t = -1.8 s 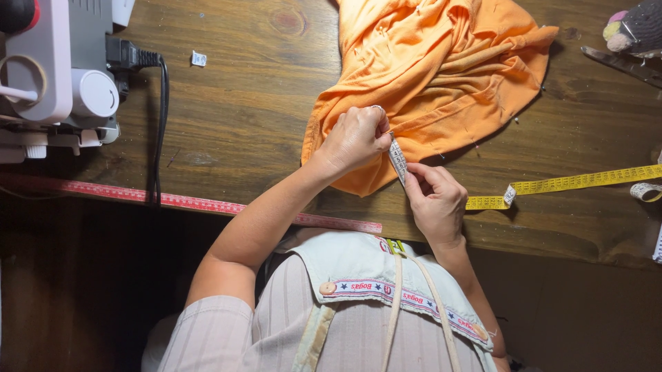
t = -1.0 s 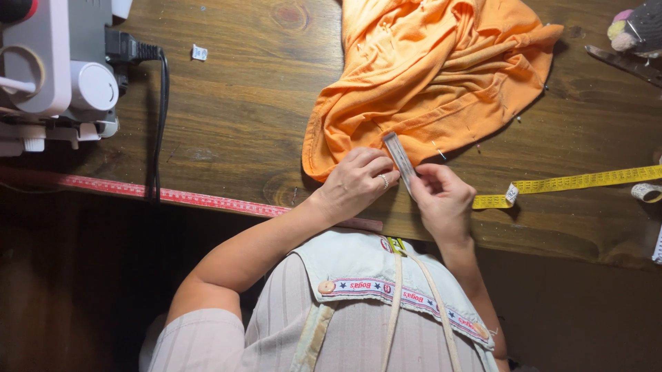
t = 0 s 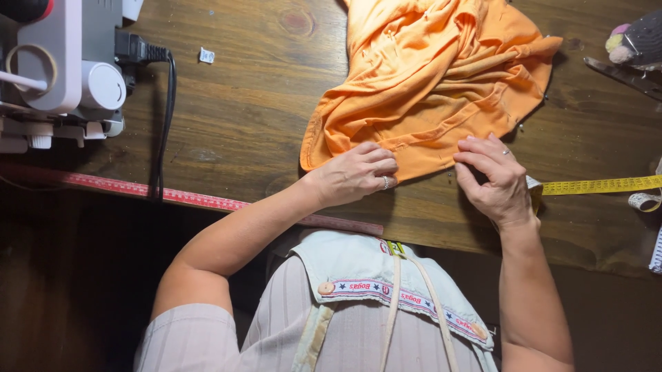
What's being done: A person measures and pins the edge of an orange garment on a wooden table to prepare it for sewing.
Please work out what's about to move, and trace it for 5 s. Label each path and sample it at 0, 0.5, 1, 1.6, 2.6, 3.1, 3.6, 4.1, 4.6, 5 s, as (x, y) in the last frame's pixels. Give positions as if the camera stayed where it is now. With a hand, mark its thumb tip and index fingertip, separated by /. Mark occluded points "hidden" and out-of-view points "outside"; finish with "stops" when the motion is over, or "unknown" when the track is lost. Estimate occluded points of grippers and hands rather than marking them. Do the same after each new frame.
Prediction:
orange garment: (426, 85) (428, 81) (429, 79) (430, 83) (416, 66) (428, 82) (425, 86) stops
sewing pin: hidden hidden hidden hidden outside (598, 88) (500, 136) (407, 181) (402, 183) (398, 183)
left hand: (389, 178)/(392, 180) (396, 161)/(395, 164) (406, 168)/(398, 161) (408, 175)/(402, 174) (396, 204)/(409, 174) (396, 216)/(404, 178) (393, 212)/(396, 177) (389, 219)/(397, 179) stops
right hand: (455, 165)/(454, 157) (407, 170)/(412, 157) (415, 163)/(417, 153) (417, 179)/(417, 177) outside unknown

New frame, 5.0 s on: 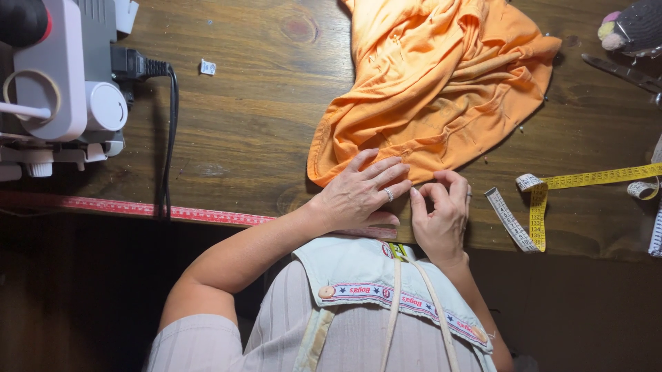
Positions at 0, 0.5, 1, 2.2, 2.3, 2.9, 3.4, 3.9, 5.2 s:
orange garment: (430, 91) (429, 86) (433, 86) (409, 85) (412, 87) (418, 89) (414, 91) (426, 68) (416, 64)
yellow and white measuring tape: (569, 181) (569, 181) (569, 181) (569, 181) (569, 181) (569, 181) (569, 181) (598, 180) (596, 178)
left hand: (402, 225)/(411, 182) (400, 229)/(409, 180) (407, 172)/(409, 148) (394, 192)/(408, 188) (396, 208)/(406, 171) (409, 212)/(404, 199) (429, 159)/(430, 113) (413, 183)/(378, 150) (423, 161)/(424, 149)
right hand: (414, 189)/(423, 197) (414, 185)/(418, 192) (431, 174)/(453, 162) (495, 135)/(508, 104) (487, 141)/(492, 116) (471, 157)/(473, 127) (451, 182)/(474, 139) (501, 198)/(511, 186) (458, 129)/(459, 128)

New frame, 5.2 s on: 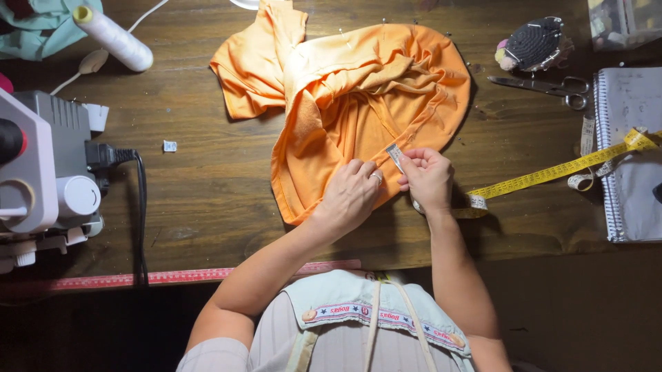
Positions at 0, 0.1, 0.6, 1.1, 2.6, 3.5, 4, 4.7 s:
left hand: (379, 190)/(377, 179) (376, 184)/(380, 170) (382, 173)/(388, 151) (395, 195)/(388, 150) (395, 189)/(393, 194) (404, 197)/(405, 195) (401, 194)/(410, 185) (403, 191)/(409, 178)
right hand: (402, 156)/(404, 154) (402, 157)/(405, 155) (400, 156)/(403, 155) (415, 178)/(420, 177) (418, 181)/(422, 176) stops

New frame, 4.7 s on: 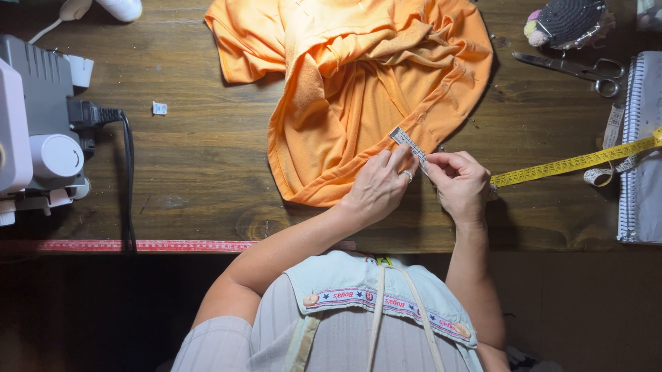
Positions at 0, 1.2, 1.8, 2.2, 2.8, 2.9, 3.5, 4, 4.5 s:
yellow and white measuring tape: (543, 170) (572, 165) stops
sewing pin: hidden hidden (598, 17) (591, 12) (427, 165) (424, 166) (423, 168) (419, 168) (416, 168)
left hand: (407, 174)/(415, 161) (409, 186)/(416, 164) (420, 195)/(417, 164) (420, 191)/(419, 162) (418, 196)/(421, 163) (419, 195)/(421, 164) (419, 195)/(421, 164) (415, 198)/(418, 167) (413, 199)/(416, 181)
right hand: (428, 164)/(431, 156) (451, 165)/(438, 161) (579, 18)/(597, 9) (574, 21)/(597, 12) (433, 166)/(439, 167) (428, 165)/(435, 167) (430, 170)/(442, 175) (425, 168)/(434, 173) (420, 168)/(436, 164)

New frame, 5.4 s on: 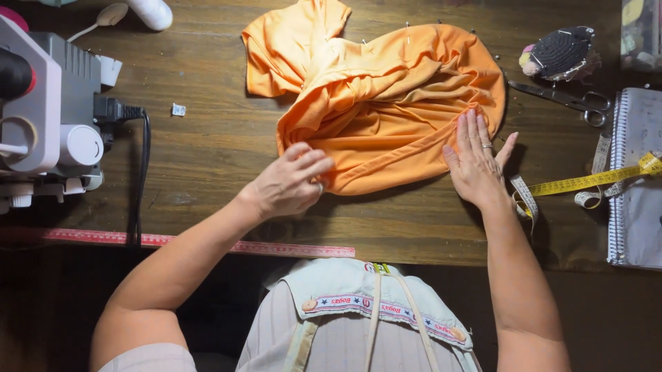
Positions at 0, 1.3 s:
left hand: (328, 187)/(317, 185) (386, 171)/(366, 161)
right hand: (444, 146)/(459, 115) (430, 191)/(438, 180)

